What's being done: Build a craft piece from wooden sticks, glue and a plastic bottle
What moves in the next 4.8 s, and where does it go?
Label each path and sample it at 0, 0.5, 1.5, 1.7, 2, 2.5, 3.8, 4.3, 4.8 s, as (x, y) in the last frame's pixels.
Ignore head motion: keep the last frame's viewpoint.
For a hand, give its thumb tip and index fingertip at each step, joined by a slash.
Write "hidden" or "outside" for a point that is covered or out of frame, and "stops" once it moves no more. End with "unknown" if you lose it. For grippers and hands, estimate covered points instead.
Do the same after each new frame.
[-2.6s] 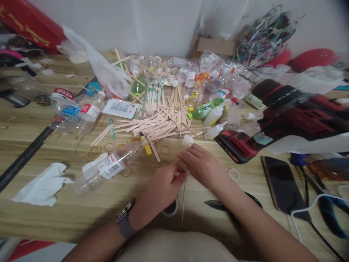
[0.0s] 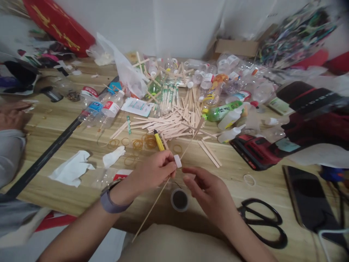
wooden skewer with stick propeller and white cap: (174, 169) (180, 170) (185, 166) (185, 168) (186, 169) (184, 173) (179, 179) (180, 176) (179, 170)
thin string: (180, 182) (184, 170) (185, 168) (185, 170) (185, 173) (186, 174) (180, 183) (180, 185) (181, 181)
left hand: (179, 164)/(177, 170) (182, 166)/(178, 172) (184, 154)/(177, 163) (184, 155)/(179, 166) (185, 157)/(180, 168) (188, 160)/(179, 170) (183, 169)/(177, 173) (182, 179)/(174, 186) (181, 173)/(177, 179)
right hand: (183, 176)/(180, 172) (191, 163)/(186, 161) (189, 175)/(189, 181) (188, 176)/(191, 182) (188, 176)/(188, 182) (189, 178)/(185, 182) (181, 185)/(183, 187) (183, 185)/(180, 186) (185, 182)/(180, 177)

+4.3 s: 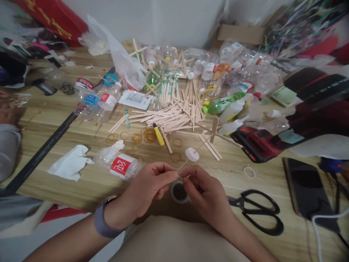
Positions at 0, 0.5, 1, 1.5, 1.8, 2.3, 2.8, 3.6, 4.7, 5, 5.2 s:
wooden skewer with stick propeller and white cap: (180, 169) (179, 164) (177, 163) stops
thin string: (180, 178) (181, 174) (181, 171) (180, 175) (181, 173) (179, 173) (179, 174) (176, 173) (180, 169) stops
left hand: (182, 172)/(174, 180) (182, 166)/(177, 172) (182, 165)/(173, 171) (182, 163)/(175, 170) (183, 163)/(176, 170) (182, 163)/(176, 170) (181, 163)/(174, 170) (179, 162)/(172, 169) (183, 160)/(177, 167) stops
right hand: (183, 178)/(180, 179) (186, 175)/(180, 170) (193, 170)/(187, 169) (184, 174)/(183, 175) (184, 170)/(184, 167) (179, 171)/(178, 169) (180, 174)/(180, 172) (176, 179)/(180, 177) (188, 167)/(192, 169) stops

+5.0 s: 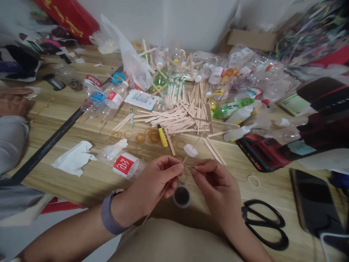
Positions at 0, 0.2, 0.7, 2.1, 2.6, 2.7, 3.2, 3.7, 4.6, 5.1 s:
wooden skewer with stick propeller and white cap: (183, 164) (182, 164) (184, 165) (183, 173) (196, 183) (199, 184) (204, 196) (206, 178) (202, 177) (208, 177)
thin string: (185, 172) (185, 172) (185, 174) (189, 176) (188, 179) hidden hidden hidden hidden hidden
left hand: (190, 165)/(182, 170) (189, 163)/(182, 170) (187, 167)/(183, 173) (171, 149)/(170, 161) (184, 157)/(182, 175) (192, 161)/(187, 180) (202, 181)/(199, 200) (200, 169)/(198, 181) (193, 172)/(195, 179) (203, 166)/(201, 177)
right hand: (193, 171)/(197, 175) (191, 171)/(196, 175) (189, 172)/(193, 174) (191, 178)/(180, 183) (202, 171)/(201, 182) (203, 169)/(204, 180) (203, 170)/(213, 189) (201, 158)/(208, 174) (201, 166)/(201, 176) (204, 158)/(203, 169)

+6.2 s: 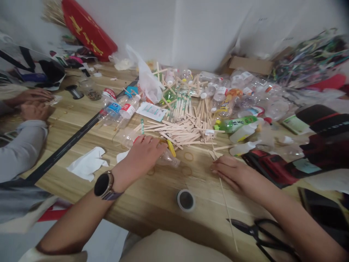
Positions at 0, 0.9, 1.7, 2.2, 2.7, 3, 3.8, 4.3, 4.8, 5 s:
wooden skewer with stick propeller and white cap: (220, 177) (214, 183) (208, 179) (211, 176) (213, 177) (212, 181) (205, 179) stops
clear plastic bottle with red label: (148, 148) (151, 139) stops
thin string: hidden hidden (207, 170) (209, 167) (211, 166) (212, 169) (205, 166) (201, 162) (203, 167) (204, 168)
left hand: (152, 155)/(165, 148) (165, 161)/(174, 150) (208, 173)/(207, 174) (208, 162)/(204, 166) (211, 164)/(206, 168) (208, 170)/(209, 175) (202, 168)/(202, 172) (204, 170)/(202, 176) (205, 169)/(203, 172) (204, 169)/(203, 172)
right hand: (216, 170)/(211, 175) (214, 179)/(204, 183) (207, 170)/(203, 172) (217, 162)/(210, 164) (218, 162)/(212, 166) (215, 163)/(211, 169) (218, 164)/(207, 165) (210, 159)/(199, 157) (209, 170)/(204, 170) (208, 173)/(205, 171)

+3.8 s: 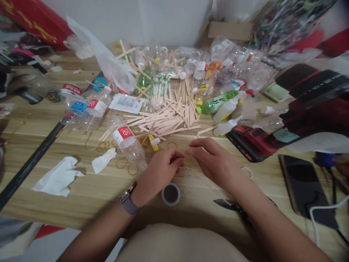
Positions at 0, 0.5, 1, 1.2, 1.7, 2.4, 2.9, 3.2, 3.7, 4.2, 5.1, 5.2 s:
wooden skewer with stick propeller and white cap: (187, 169) (187, 169) (186, 169) (185, 169) (185, 169) (184, 169) (184, 177) (187, 178) (185, 176) (186, 176) (188, 178) (188, 179)
thin string: (184, 156) (180, 152) (183, 157) (183, 158) (183, 159) (181, 165) (181, 165) (181, 165) (179, 164) (178, 164) (176, 171) (178, 170)
left hand: (183, 159)/(183, 162) (183, 161)/(183, 167) (184, 160)/(183, 163) (183, 160)/(184, 162) (183, 161)/(183, 163) (179, 165)/(179, 163) (174, 163)/(178, 164) (173, 164)/(179, 165) (172, 161)/(177, 163) (173, 162)/(179, 164) (168, 169)/(174, 174) (171, 171)/(174, 176)
right hand: (196, 153)/(185, 155) (188, 148)/(178, 147) (188, 161)/(183, 160) (187, 164)/(184, 162) (188, 164)/(184, 165) (188, 174)/(187, 178) (188, 170)/(187, 173) (183, 154)/(178, 155) (176, 161)/(173, 159) (180, 163)/(180, 166) (190, 162)/(190, 165) (189, 164)/(190, 167)

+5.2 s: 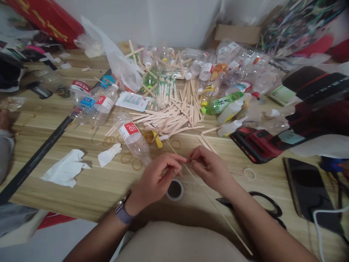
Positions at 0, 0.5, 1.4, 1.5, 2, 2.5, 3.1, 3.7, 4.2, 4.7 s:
wooden skewer with stick propeller and white cap: (192, 175) (186, 179) (188, 178) (191, 174) (188, 178) (183, 183) (181, 181) (184, 180) (199, 175) (200, 167)
thin string: (183, 166) (181, 165) (178, 166) (182, 166) (180, 171) (177, 175) (179, 180) (182, 179) (189, 170) (193, 167)
left hand: (176, 166)/(179, 171) (177, 162)/(174, 165) (172, 156)/(165, 175) (177, 165)/(173, 173) (176, 173)/(172, 182) (177, 178)/(163, 186) (178, 182)/(162, 191) (182, 182)/(165, 189) (192, 175)/(172, 182) (194, 162)/(192, 178)
right hand: (193, 161)/(194, 164) (190, 167)/(187, 169) (186, 153)/(191, 161) (186, 152)/(192, 161) (182, 156)/(187, 166) (186, 155)/(193, 170) (192, 160)/(198, 179) (196, 158)/(202, 178) (202, 148)/(208, 163) (211, 148)/(216, 163)

